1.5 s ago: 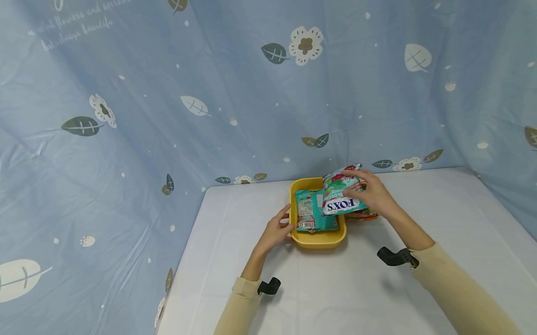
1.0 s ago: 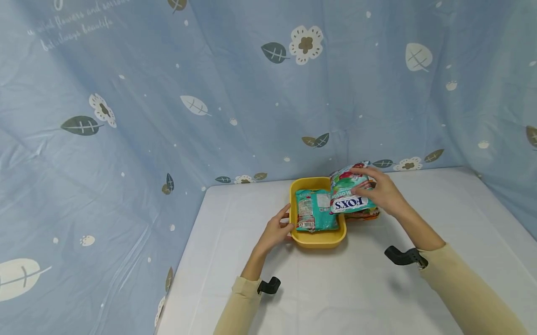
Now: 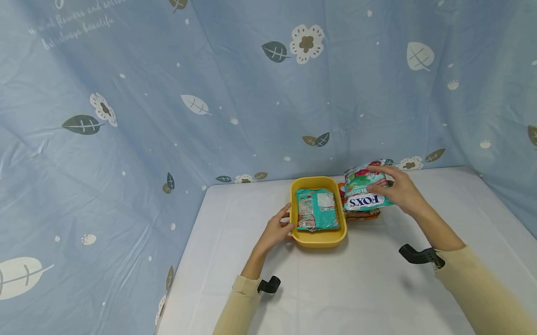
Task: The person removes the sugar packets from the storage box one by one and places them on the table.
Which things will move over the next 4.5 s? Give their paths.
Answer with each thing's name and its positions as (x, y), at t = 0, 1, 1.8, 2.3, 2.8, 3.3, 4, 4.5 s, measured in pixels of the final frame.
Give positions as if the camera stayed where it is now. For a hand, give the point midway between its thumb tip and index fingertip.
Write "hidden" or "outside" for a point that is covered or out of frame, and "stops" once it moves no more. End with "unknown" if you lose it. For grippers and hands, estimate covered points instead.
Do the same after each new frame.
teal Fox's candy packet, logo side showing: (367, 188) (386, 189) (398, 191) (402, 194) (405, 195) (406, 197) (402, 199) (400, 200)
right hand: (369, 178) (389, 178) (402, 180) (405, 183) (408, 184) (408, 186) (403, 190) (399, 191)

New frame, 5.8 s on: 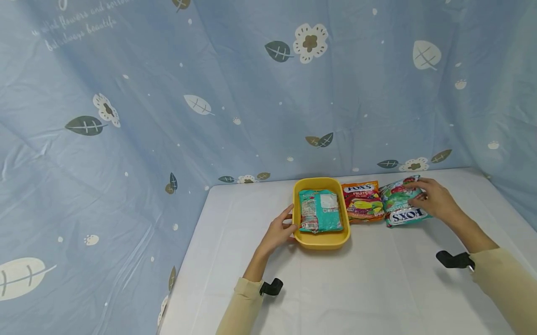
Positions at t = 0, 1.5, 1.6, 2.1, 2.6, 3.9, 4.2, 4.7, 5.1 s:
right hand: (410, 195) (410, 202) (410, 203) (409, 204) (409, 204) (409, 200) (402, 198) (391, 198) (379, 196)

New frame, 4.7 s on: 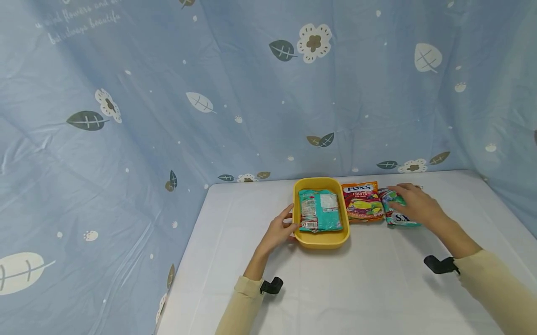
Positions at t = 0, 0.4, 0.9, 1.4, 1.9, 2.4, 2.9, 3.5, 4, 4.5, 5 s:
right hand: (390, 198) (379, 196) (365, 194) (353, 193) (341, 192) (330, 195) (322, 200) (316, 204) (313, 209) stops

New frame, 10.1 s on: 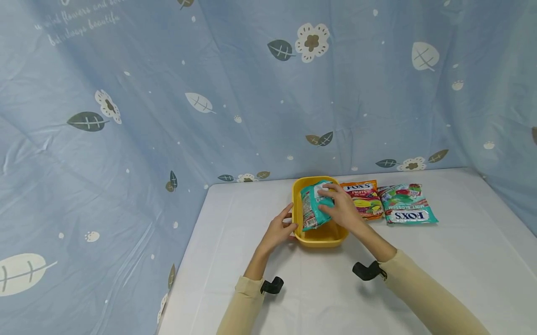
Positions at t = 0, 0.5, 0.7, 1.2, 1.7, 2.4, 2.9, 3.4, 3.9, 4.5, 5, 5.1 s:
teal candy packet, barcode side showing: (321, 205) (323, 203) (325, 203) (330, 201) (335, 200) (343, 199) (350, 200) (355, 201) (361, 204) (367, 209) (369, 213) (370, 214)
right hand: (318, 200) (321, 198) (324, 197) (331, 194) (335, 193) (345, 193) (352, 194) (357, 196) (364, 199) (371, 204) (374, 208) (374, 208)

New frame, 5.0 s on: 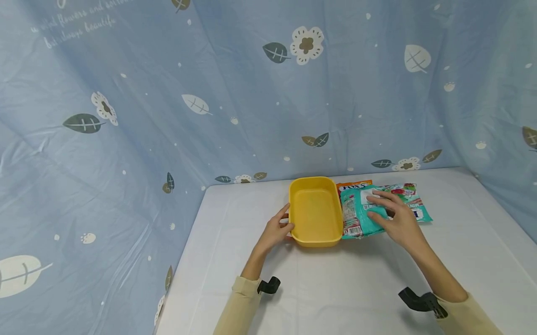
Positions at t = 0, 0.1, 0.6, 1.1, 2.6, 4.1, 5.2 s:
teal candy packet, barcode side showing: (364, 212) (365, 213) (368, 220) (369, 228) (368, 244) stops
right hand: (369, 207) (369, 208) (372, 215) (373, 222) (371, 238) (375, 243) (375, 247)

